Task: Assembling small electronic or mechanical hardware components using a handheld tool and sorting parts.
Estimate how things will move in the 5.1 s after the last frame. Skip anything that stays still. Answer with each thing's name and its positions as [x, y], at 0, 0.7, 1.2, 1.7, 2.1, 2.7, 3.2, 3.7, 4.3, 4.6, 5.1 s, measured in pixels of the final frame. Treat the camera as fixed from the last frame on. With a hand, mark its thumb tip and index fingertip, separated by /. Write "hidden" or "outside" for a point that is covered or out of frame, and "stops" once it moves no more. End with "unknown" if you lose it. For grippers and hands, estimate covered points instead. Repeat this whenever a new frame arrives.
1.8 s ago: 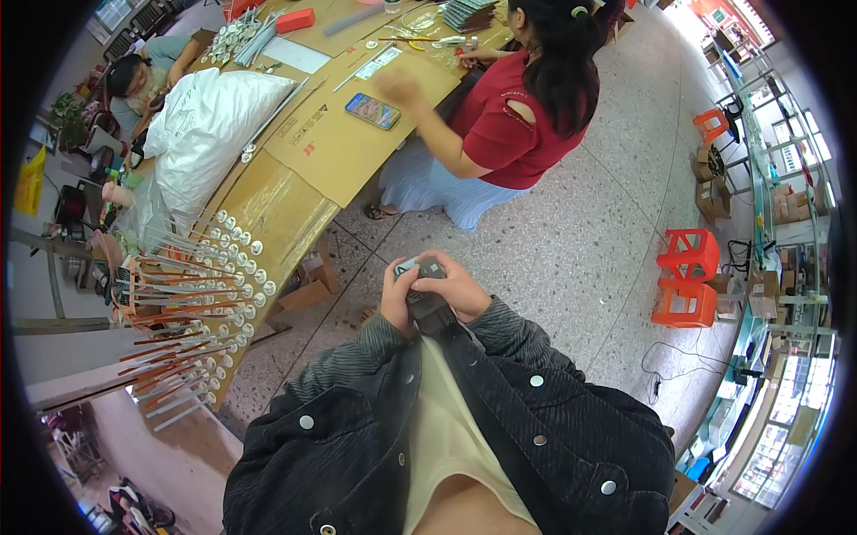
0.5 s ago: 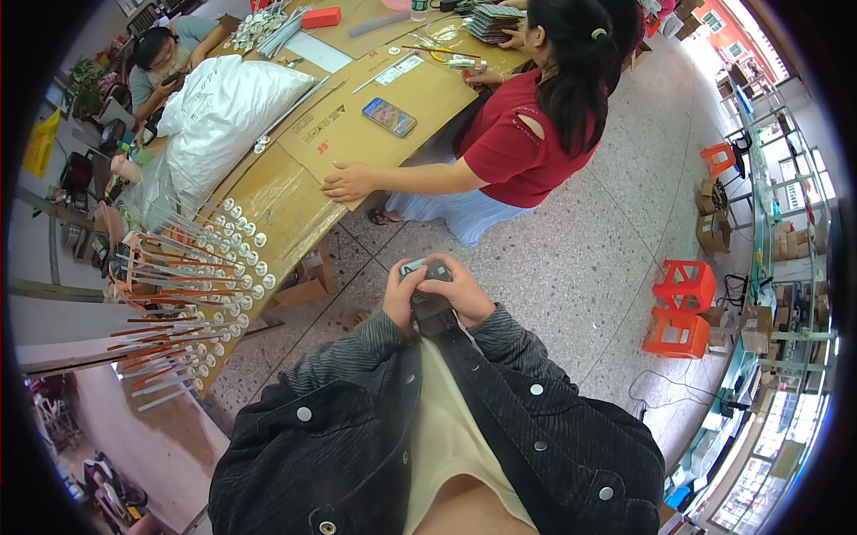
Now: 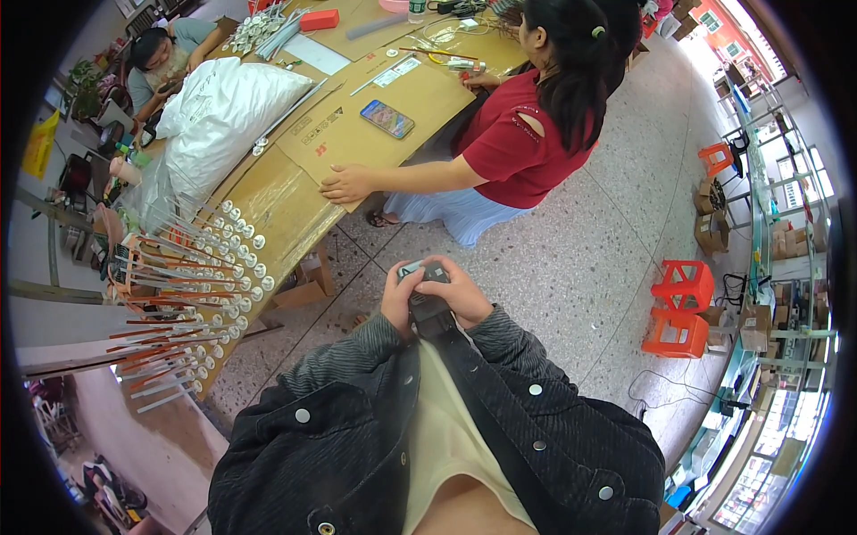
small black handheld device: [428, 290] [427, 290] [427, 292] [427, 288] [426, 288] [428, 287] [428, 288] [428, 287] [429, 289] [422, 292] [386, 304]
left hand: [414, 271]/[415, 261] [414, 271]/[413, 261] [416, 273]/[413, 262] [413, 269]/[414, 261] [413, 268]/[412, 259] [414, 267]/[414, 259] [413, 268]/[413, 259] [414, 268]/[415, 259] [417, 270]/[414, 259] [414, 271]/[407, 262] [375, 284]/[375, 275]

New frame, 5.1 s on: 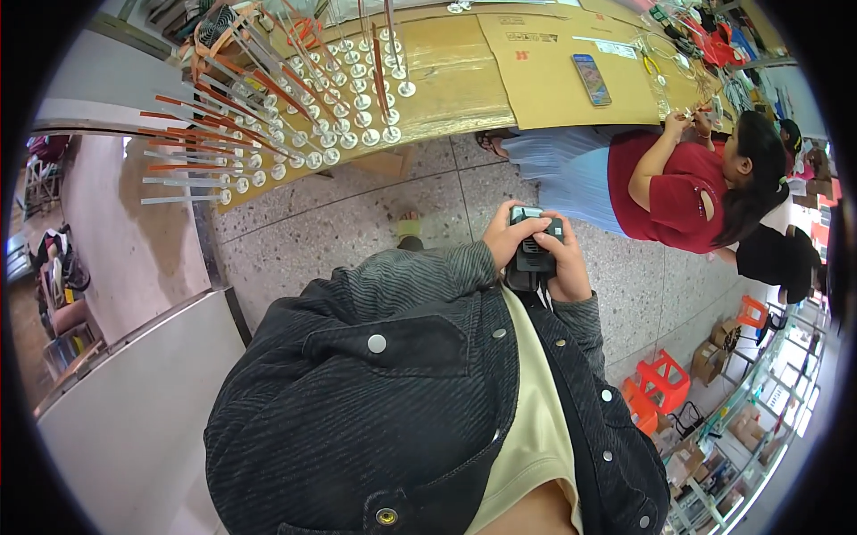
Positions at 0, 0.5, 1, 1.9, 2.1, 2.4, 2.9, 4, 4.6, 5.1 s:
small black handheld device: [533, 245] [533, 229] [560, 223] [569, 216] [571, 218] [571, 219] [558, 220] [561, 224] [565, 228] [565, 230]
left hand: [540, 221]/[530, 207] [532, 204]/[530, 193] [551, 191]/[556, 190] [559, 178]/[566, 186] [561, 181]/[567, 187] [561, 182]/[566, 188] [555, 184]/[561, 192] [560, 190]/[565, 195] stops
right hand: [537, 236]/[542, 214] [534, 222]/[541, 200] [567, 213]/[570, 196] [577, 203]/[575, 186] stops

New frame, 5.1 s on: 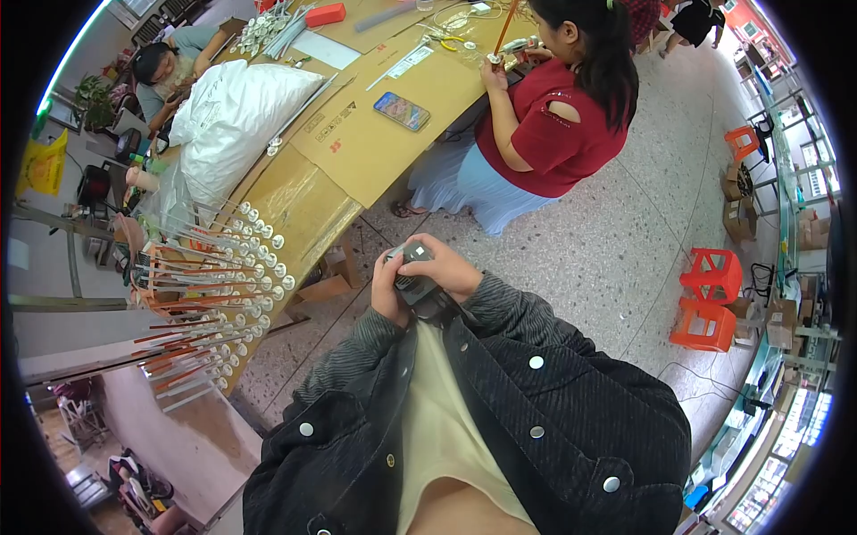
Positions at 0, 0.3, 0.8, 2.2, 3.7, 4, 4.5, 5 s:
small black handheld device: [418, 276] [417, 277] [415, 281] [421, 284] [410, 282] [410, 282] [405, 285] [402, 285]
left hand: [392, 254]/[406, 248] [392, 256]/[405, 250] [389, 260]/[402, 255] [402, 263]/[407, 252] [392, 263]/[394, 256] [394, 263]/[395, 256] [385, 266]/[388, 259] [384, 268]/[384, 260]
right hand: [403, 268]/[404, 250] [401, 271]/[402, 252] [399, 274]/[400, 256] [408, 278]/[410, 260] [400, 275]/[399, 255] [400, 274]/[399, 255] [393, 278]/[391, 259] [390, 279]/[387, 258]

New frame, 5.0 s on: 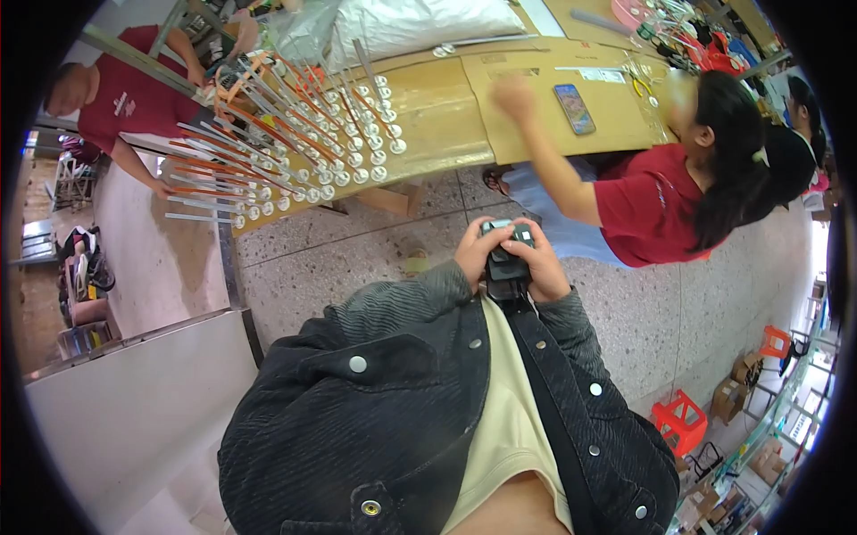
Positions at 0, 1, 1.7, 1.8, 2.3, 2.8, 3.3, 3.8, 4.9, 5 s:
small black handheld device: [508, 255] [535, 259] [543, 250] [544, 251] [526, 262] [492, 287] [518, 291] [522, 288] [535, 262] [535, 260]
left hand: [504, 230]/[502, 222] [535, 236]/[530, 226] [541, 225]/[542, 220] [539, 224]/[544, 222] [536, 223]/[546, 240] [510, 262]/[519, 266] [534, 271]/[540, 272] [531, 262]/[535, 261] [543, 237]/[548, 238] [542, 235]/[547, 237]
right hand: [508, 244]/[513, 224] [540, 246]/[543, 229] [549, 240]/[553, 224] [548, 239]/[555, 224] [537, 242]/[546, 233] [503, 275]/[518, 269] [529, 284]/[540, 275] [531, 276]/[539, 266] [544, 251]/[552, 241] [543, 249]/[551, 240]

